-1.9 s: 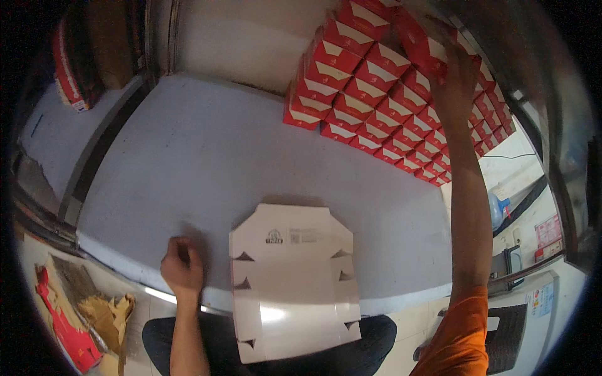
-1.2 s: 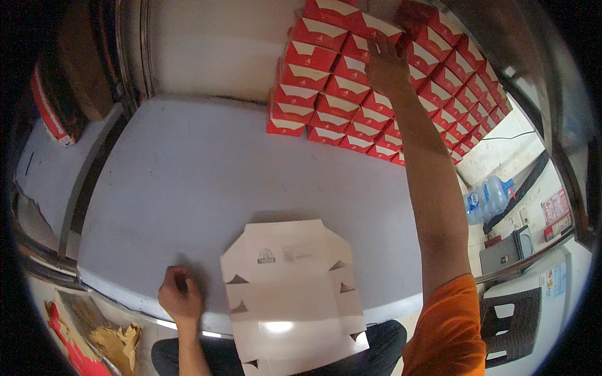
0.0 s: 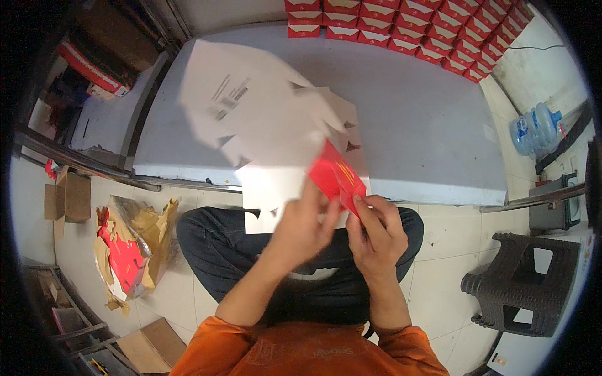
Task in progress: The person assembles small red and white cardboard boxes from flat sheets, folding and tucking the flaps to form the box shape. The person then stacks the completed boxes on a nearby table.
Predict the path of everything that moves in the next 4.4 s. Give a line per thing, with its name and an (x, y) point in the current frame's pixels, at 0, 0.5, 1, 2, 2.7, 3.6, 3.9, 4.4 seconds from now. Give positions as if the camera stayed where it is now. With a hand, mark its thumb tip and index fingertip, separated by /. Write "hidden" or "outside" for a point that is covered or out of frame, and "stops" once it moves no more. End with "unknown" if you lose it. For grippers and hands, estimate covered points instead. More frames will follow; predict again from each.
red and white cardboard box: (277, 132) (295, 193) (305, 205) (305, 229) (285, 216) (285, 244) (284, 225) (287, 265)
left hand: (336, 202)/(326, 172) (284, 247)/(280, 253) (250, 262)/(247, 252) (304, 266)/(310, 261) (273, 206)/(277, 185) (316, 265)/(326, 232) (199, 251)/(226, 204) (275, 292)/(290, 199)
right hand: (352, 216)/(355, 197) (322, 227)/(324, 207) (360, 243)/(375, 182) (336, 262)/(337, 245) (311, 264)/(329, 223) (320, 261)/(312, 205) (345, 221)/(343, 204) (300, 281)/(301, 237)

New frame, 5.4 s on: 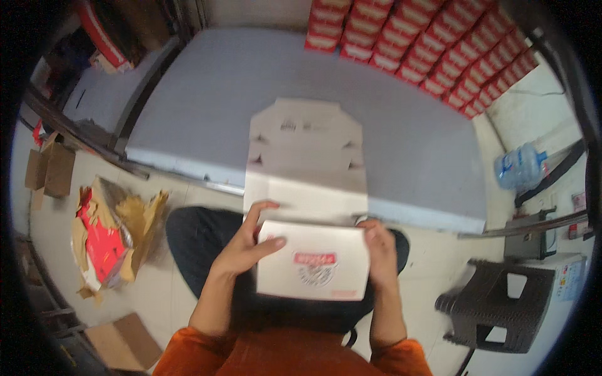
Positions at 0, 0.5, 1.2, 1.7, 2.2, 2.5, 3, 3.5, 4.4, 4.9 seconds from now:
red and white cardboard box: (312, 261) (437, 16) outside outside outside outside outside hidden hidden hidden
red and white cardboard box: (306, 164) (306, 164) (306, 176) (302, 151) (279, 147) (315, 170) (288, 186) (294, 235) (296, 248) (297, 256)
left hand: (283, 245)/(278, 207) (306, 188)/(306, 183) (369, 189)/(355, 169) (342, 166)/(348, 165) (356, 207)/(355, 180) (336, 252)/(346, 225) (274, 224)/(270, 228) (267, 258)/(262, 262) (287, 285)/(289, 282) (299, 297)/(306, 290)
right hand: (357, 235)/(358, 229) (444, 58)/(471, 24) (379, 92)/(391, 75) (380, 218)/(395, 208) (365, 215)/(369, 207) (362, 217)/(368, 209) (312, 219)/(322, 187) (298, 266)/(303, 235) (325, 277)/(323, 260) (315, 282)/(329, 268)

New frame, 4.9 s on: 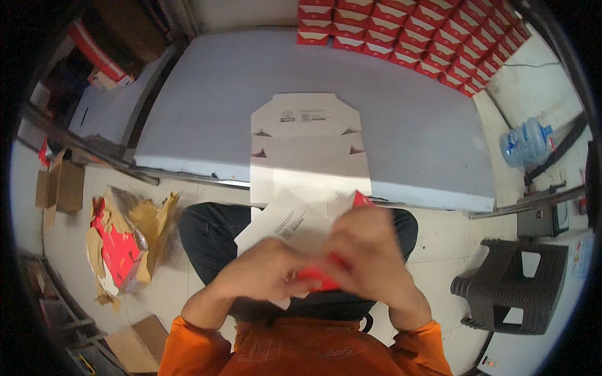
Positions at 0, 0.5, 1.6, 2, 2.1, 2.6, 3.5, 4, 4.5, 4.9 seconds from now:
red and white cardboard box: (306, 240) (301, 194) (313, 213) (308, 248) (304, 240) (303, 241) (303, 218) (288, 181) outside outside
left hand: (309, 280)/(316, 273) (284, 187)/(289, 171) (197, 256)/(221, 186) (295, 278)/(311, 193) (302, 275)/(302, 184) (274, 265)/(301, 190) (267, 217)/(262, 180) (262, 147)/(275, 148) (248, 122)/(248, 121) (251, 129)/(250, 126)
right hand: (322, 262)/(336, 247) (317, 258)/(330, 212) (353, 217)/(360, 189) (323, 224)/(332, 192) (316, 251)/(320, 215) (348, 219)/(345, 206) (354, 227)/(349, 196) (350, 186)/(342, 145) outside outside

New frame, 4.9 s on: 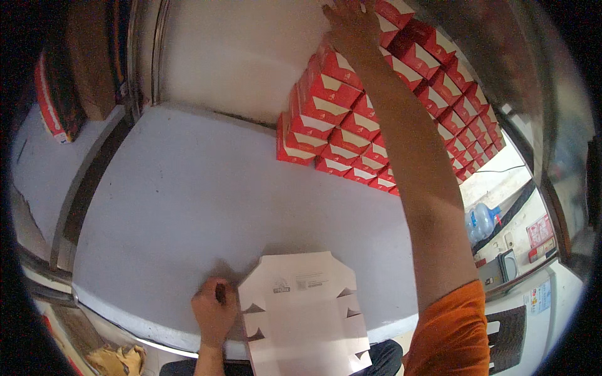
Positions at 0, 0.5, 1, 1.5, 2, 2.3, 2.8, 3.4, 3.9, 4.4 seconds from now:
red and white cardboard box: (381, 11) hidden hidden hidden hidden hidden (489, 75) hidden hidden hidden
red and white cardboard box: (303, 320) (303, 320) (303, 320) (303, 320) (303, 320) (283, 312) (319, 311) (311, 363) (318, 338) (377, 365)
left hand: (229, 289)/(226, 285) (232, 292)/(229, 288) (226, 287)/(225, 285) (224, 284)/(224, 284) (249, 295)/(243, 289) (346, 325)/(319, 304) (338, 335)/(336, 328) outside/(359, 372) outside/(354, 374) outside
right hand: (340, 23)/(340, 0) (332, 35)/(344, 16) (384, 72)/(405, 68) (330, 113)/(335, 105) (349, 330)/(364, 312) (334, 360)/(354, 339) (356, 367)/(376, 356) outside outside outside/(399, 374)

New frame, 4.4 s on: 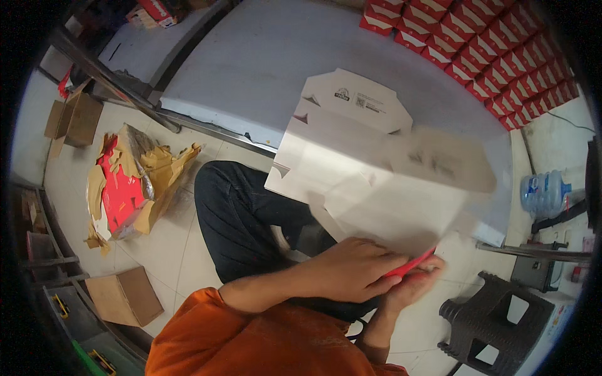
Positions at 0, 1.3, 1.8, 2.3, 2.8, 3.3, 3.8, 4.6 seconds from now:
red and white cardboard box: (404, 202) (343, 211) (378, 198) (360, 225) (363, 225) (356, 208) (362, 192) (374, 193)
left hand: (390, 281)/(404, 258) (319, 228)/(303, 229) (305, 249)/(313, 233) (348, 246)/(351, 242) (354, 258)/(361, 249) (357, 193)/(359, 174) (365, 196)/(366, 187) (289, 230)/(330, 187)
right hand: (421, 252)/(424, 242) (360, 234)/(373, 220) (384, 250)/(416, 201) (376, 291)/(391, 270) (386, 251)/(403, 235) (377, 250)/(386, 225) (377, 223)/(383, 213) (382, 230)/(406, 179)

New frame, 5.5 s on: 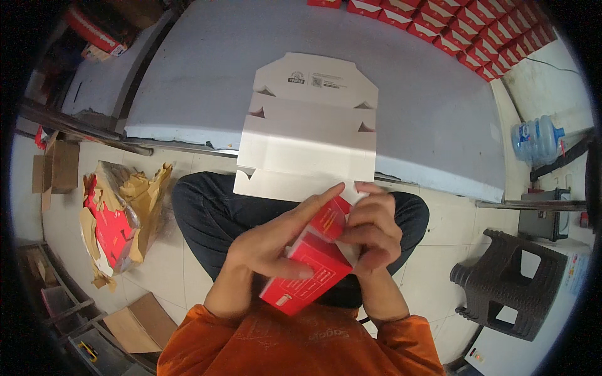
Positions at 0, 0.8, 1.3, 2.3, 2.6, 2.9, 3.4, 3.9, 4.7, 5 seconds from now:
red and white cardboard box: (312, 256) (298, 215) (236, 208) outside outside outside stops
red and white cardboard box: (309, 130) (309, 130) (309, 130) (309, 130) (309, 130) (309, 130) (305, 134) (263, 94) (312, 200) (325, 191)
left hand: (311, 276)/(335, 186) (264, 215)/(251, 160) (225, 162)/(249, 155) (184, 142)/(201, 141) (182, 141)/(198, 139) (221, 135)/(219, 128) (349, 151)/(342, 142) (352, 184)/(334, 138) (308, 263)/(302, 256) (288, 266)/(292, 244)
right hand: (380, 263)/(342, 229) (344, 217)/(353, 188) (304, 234)/(293, 198) (276, 5)/outside (274, 4)/outside (323, 49)/(329, 43) (399, 210)/(399, 208) (360, 184)/(368, 167) (326, 280)/(331, 240) (359, 247)/(393, 181)

